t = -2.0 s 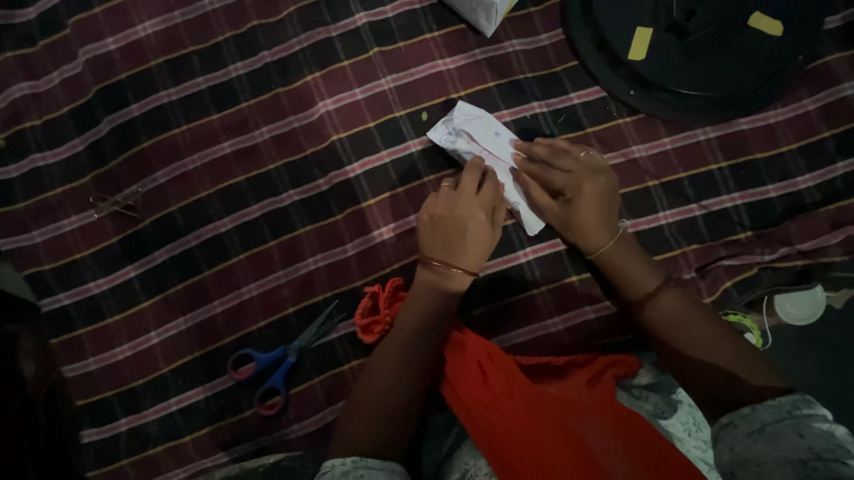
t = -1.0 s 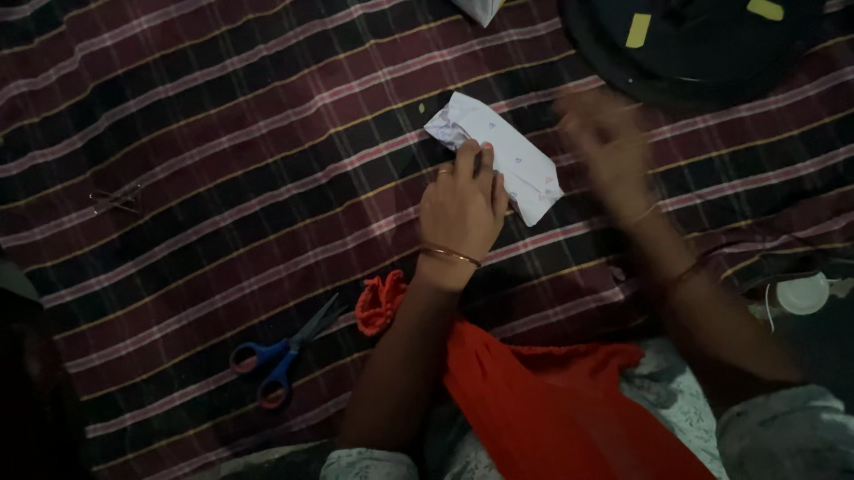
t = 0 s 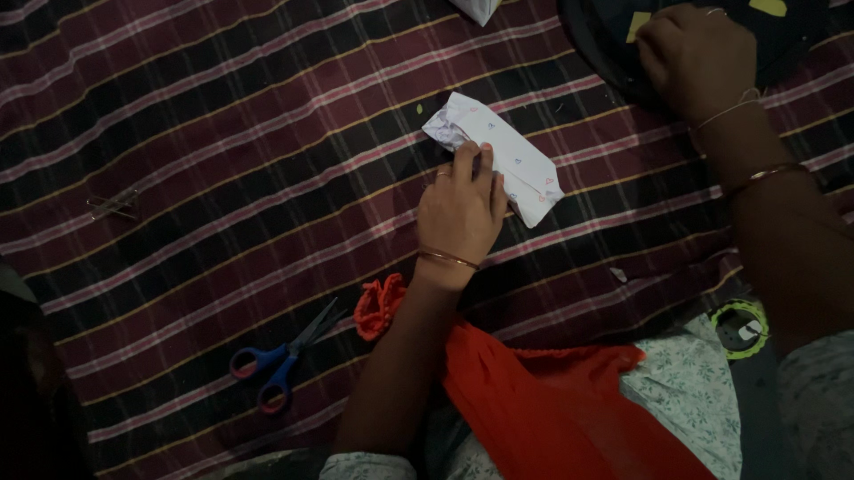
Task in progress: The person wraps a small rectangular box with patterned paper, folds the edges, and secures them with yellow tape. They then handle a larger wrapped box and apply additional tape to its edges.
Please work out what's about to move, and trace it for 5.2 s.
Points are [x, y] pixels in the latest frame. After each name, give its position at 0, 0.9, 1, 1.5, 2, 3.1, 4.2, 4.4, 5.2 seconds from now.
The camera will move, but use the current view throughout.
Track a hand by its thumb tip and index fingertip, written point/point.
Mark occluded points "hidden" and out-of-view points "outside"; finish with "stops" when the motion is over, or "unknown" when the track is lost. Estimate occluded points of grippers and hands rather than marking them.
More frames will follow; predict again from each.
small box wrapped in patterned paper: [499, 159] [500, 157] [499, 157] [490, 147] [490, 142] [497, 153] [498, 156] [500, 156] [546, 169]
yellow tape strip: [638, 25] [526, 86] [506, 112] [496, 155] [499, 155] [507, 153] [514, 157] [513, 161] hidden
left hand: [501, 179]/[486, 149] [503, 179]/[487, 148] [503, 178]/[489, 147] [505, 180]/[489, 150] [506, 179]/[491, 143] [497, 186]/[493, 145] [446, 164]/[448, 148] [470, 163]/[462, 147] [535, 192]/[511, 146]
right hand: [651, 44]/[653, 43] [542, 87]/[547, 81] [524, 111]/[529, 101] [511, 173]/[517, 157] [512, 181]/[515, 165] [507, 180]/[505, 135] [511, 181]/[518, 126] [511, 188]/[536, 116] [540, 199]/[566, 146]

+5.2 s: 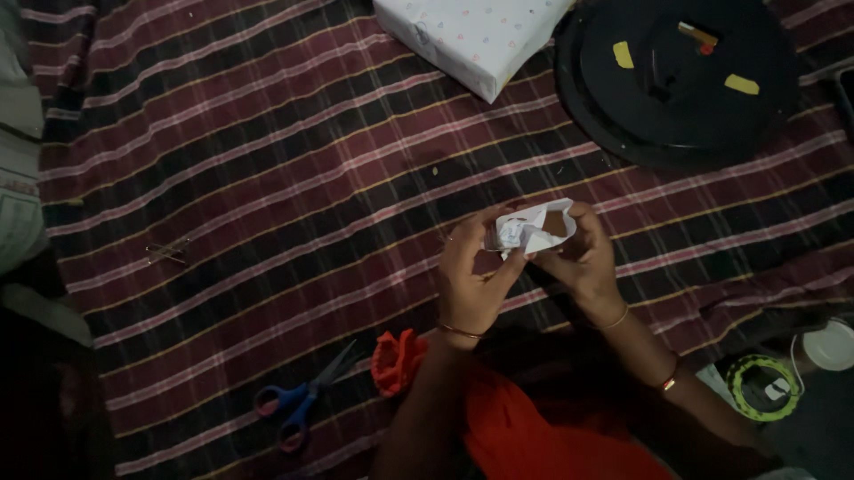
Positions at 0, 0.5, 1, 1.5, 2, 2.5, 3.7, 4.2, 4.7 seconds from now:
small box wrapped in patterned paper: [535, 228] [542, 235] [537, 240] [540, 230] [538, 205] [524, 204] [513, 209] [521, 210] [453, 199]
yellow tape strip: hidden hidden hidden hidden hidden hidden hidden [513, 245] [467, 215]
left hand: [526, 248]/[501, 209] [536, 253]/[511, 209] [533, 244]/[531, 222] [529, 234]/[534, 215] [524, 216]/[520, 182] [505, 209]/[502, 185] [508, 210]/[507, 197] [517, 216]/[495, 172] [443, 193]/[423, 176]
right hand: [534, 254]/[553, 208] [550, 251]/[545, 224] [548, 241]/[540, 222] [554, 233]/[544, 221] [547, 198]/[537, 171] [545, 207]/[525, 179] [521, 222]/[520, 186] [532, 213]/[529, 179] [530, 208]/[515, 175]

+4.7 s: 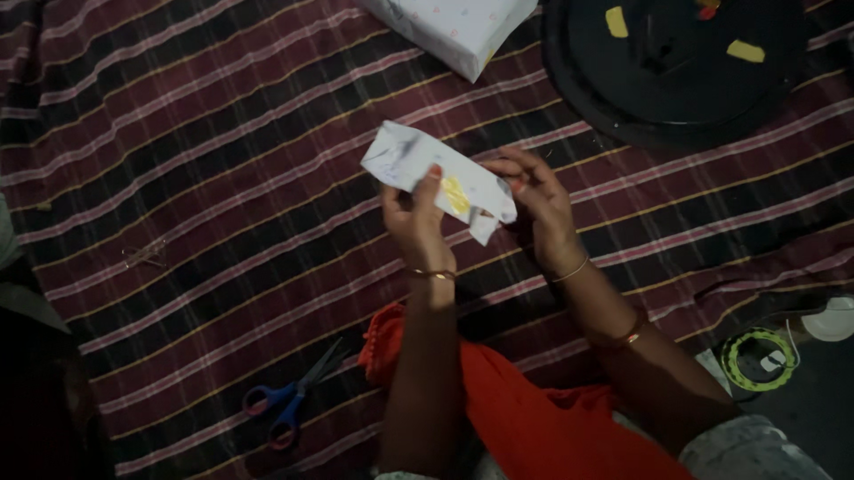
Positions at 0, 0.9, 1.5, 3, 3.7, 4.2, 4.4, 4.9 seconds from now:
small box wrapped in patterned paper: [440, 179] [439, 181] [441, 178] [489, 183] [499, 180] [499, 175] [485, 176] [492, 177]
yellow tape strip: [455, 195] [444, 188] [446, 188] [490, 215] [497, 210] [475, 217] [467, 219] [477, 214]
left hand: [430, 172]/[410, 155] [423, 168]/[401, 158] [431, 166]/[412, 150] [496, 188]/[466, 135] [506, 186]/[474, 147] [499, 186]/[463, 137] [495, 188]/[479, 154] [495, 182]/[442, 142]
right hand: [520, 186]/[505, 152] [483, 222]/[479, 160] [479, 222]/[480, 166] [506, 189]/[518, 140] [506, 189]/[527, 142] [507, 194]/[548, 144] [500, 201]/[538, 151] [502, 199]/[538, 140]

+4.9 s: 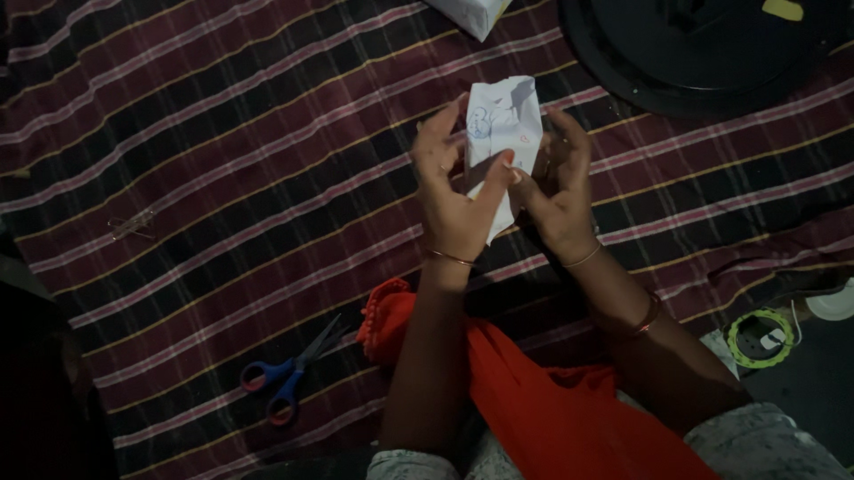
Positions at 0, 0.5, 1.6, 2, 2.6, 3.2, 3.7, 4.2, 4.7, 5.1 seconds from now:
small box wrapped in patterned paper: [503, 151] [503, 152] [496, 167] [494, 173] [500, 181] [507, 174] [512, 171] [508, 168] [484, 188] [486, 194]
yellow tape strip: [486, 190] [498, 184] [489, 199] [488, 202] [497, 209] [500, 205] [502, 202] [487, 207] [472, 212] [474, 213]
left hand: [507, 156]/[451, 111] [503, 152]/[469, 105] [504, 171]/[499, 145] [507, 176]/[500, 147] [520, 175]/[470, 100] [523, 172]/[495, 123] [521, 167]/[507, 150] [519, 164]/[507, 141] [482, 170]/[495, 144] [472, 172]/[496, 149]
right hand: [513, 175]/[555, 110] [512, 172]/[539, 112] [503, 183]/[519, 127] [501, 184]/[508, 140] [521, 188]/[511, 152] [520, 187]/[513, 149] [517, 184]/[516, 145] [509, 179]/[539, 117] [486, 206]/[522, 129] [485, 205]/[519, 129]

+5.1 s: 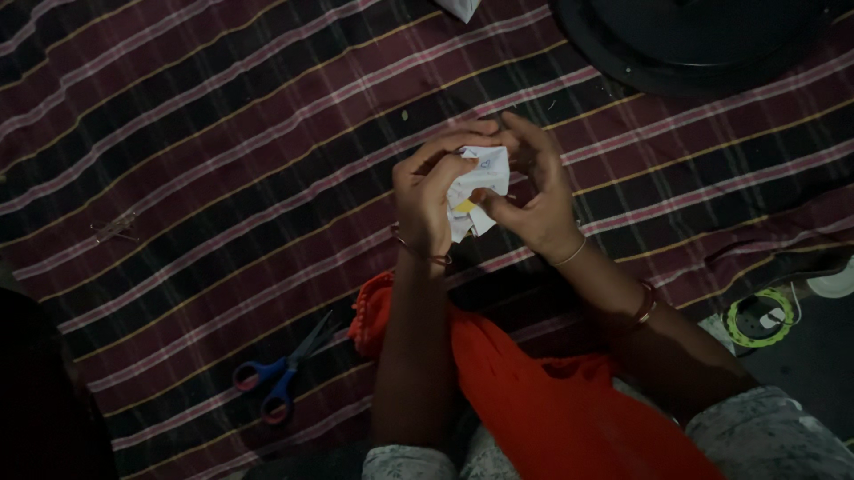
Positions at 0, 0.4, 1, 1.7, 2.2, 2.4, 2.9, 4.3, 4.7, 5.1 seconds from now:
small box wrapped in patterned paper: [476, 187] [476, 186] [481, 184] [488, 183] [485, 182] [486, 182] [490, 178] [493, 175] stops
yellow tape strip: [464, 207] [465, 205] [472, 201] [479, 196] [477, 195] [478, 195] [482, 190] [486, 186] stops
left hand: [462, 164]/[486, 140] [467, 161]/[485, 145] [484, 172]/[495, 146] [497, 164]/[498, 154] [496, 165]/[486, 133] [493, 164]/[487, 145] [500, 156]/[495, 129] [500, 153]/[495, 131] [504, 151]/[497, 131] [506, 154]/[502, 133]
right hand: [476, 198]/[509, 117] [476, 193]/[507, 119] [488, 184]/[515, 110] [490, 179]/[496, 141] [492, 176]/[498, 140] [490, 175]/[498, 140] [492, 171]/[502, 133] [742, 29]/outside unknown

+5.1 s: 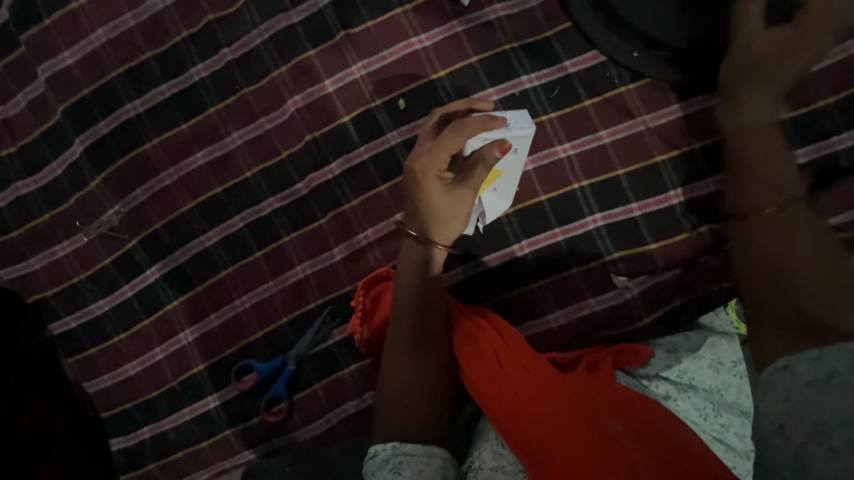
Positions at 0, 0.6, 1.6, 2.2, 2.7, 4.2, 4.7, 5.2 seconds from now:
small box wrapped in patterned paper: [498, 167] [497, 172] [503, 174] [504, 177] [506, 174] [525, 166] [521, 165] [529, 151]
yellow tape strip: [491, 179] [493, 182] hidden [503, 182] [507, 179] hidden hidden [521, 164]
yellow tape strip: hidden [524, 144] [516, 147] [520, 138] [526, 128] [546, 148] [542, 150] [573, 137]
left hand: [507, 147]/[503, 124] [498, 154]/[499, 123] [522, 166]/[509, 124] [517, 156]/[514, 122] [522, 153]/[507, 108] [534, 169]/[524, 121] [535, 167]/[523, 112] [526, 194]/[501, 128]

